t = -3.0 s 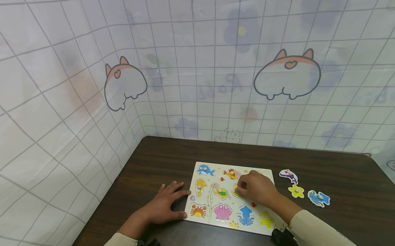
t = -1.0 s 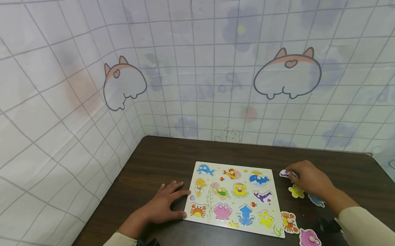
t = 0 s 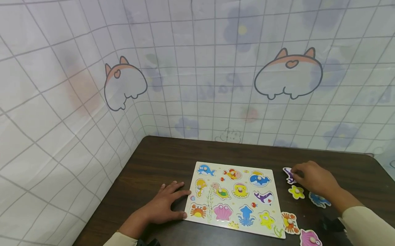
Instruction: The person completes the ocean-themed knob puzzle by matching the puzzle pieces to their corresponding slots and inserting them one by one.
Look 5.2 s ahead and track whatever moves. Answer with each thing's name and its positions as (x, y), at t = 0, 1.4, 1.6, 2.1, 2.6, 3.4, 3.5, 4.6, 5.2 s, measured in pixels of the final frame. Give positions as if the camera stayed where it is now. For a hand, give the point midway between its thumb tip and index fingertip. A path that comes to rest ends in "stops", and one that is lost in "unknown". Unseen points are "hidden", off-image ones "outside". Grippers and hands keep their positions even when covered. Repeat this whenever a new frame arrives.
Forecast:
purple dolphin puzzle piece: (290, 175) (281, 184) (278, 186) (271, 191) (265, 195) (263, 196) stops
right hand: (287, 175) (278, 184) (276, 186) (270, 191) (263, 195) (260, 196) stops

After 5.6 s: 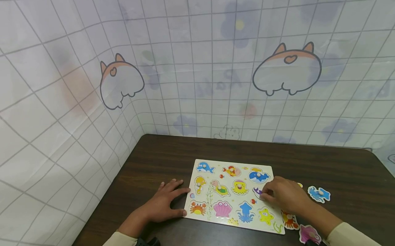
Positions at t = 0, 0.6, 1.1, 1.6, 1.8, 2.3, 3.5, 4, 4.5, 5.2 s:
orange crab puzzle piece: (290, 221) (290, 221) (290, 221) (290, 221) (290, 221) (290, 221) (288, 218) (288, 217) (289, 210) (285, 207)
right hand: (258, 195) (258, 195) (260, 194) (260, 194) (264, 193) (281, 193) (283, 217) (284, 216) (286, 211) (282, 206)

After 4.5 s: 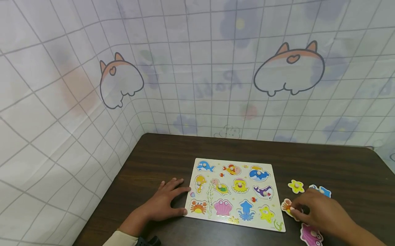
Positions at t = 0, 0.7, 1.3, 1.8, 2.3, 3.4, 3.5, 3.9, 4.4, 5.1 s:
orange crab puzzle piece: (289, 209) (285, 206) (277, 207) (276, 207) (267, 203) (239, 198) (237, 197) (229, 198) (220, 198) (210, 201)
right hand: (286, 210) (283, 204) (274, 207) (273, 206) (265, 203) (240, 198) (238, 198) (230, 198) (222, 198) (210, 200)

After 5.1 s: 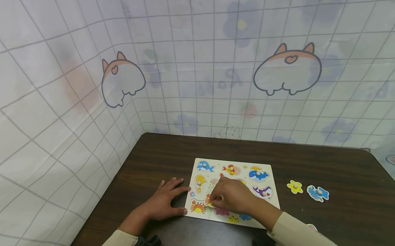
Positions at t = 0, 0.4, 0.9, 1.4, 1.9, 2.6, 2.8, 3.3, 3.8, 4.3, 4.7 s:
orange crab puzzle piece: (210, 200) (204, 203) (196, 204) stops
right hand: (210, 200) (204, 201) (197, 202) (196, 204) (202, 204) (240, 197) (247, 196) (267, 200) (287, 213) (300, 227) (303, 230)

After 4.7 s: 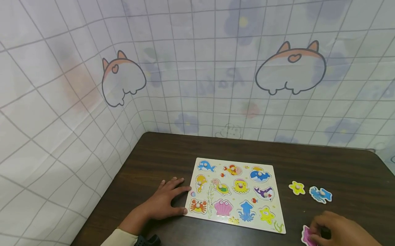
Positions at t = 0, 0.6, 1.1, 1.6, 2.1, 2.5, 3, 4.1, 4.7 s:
pink shell puzzle piece: (310, 236) (310, 232) (302, 224) (285, 217) (268, 214) (259, 213) (248, 210) (227, 209) (222, 208)
right hand: (305, 232) (306, 230) (298, 223) (282, 215) (266, 212) (255, 210) (244, 208) (225, 205) (220, 205)

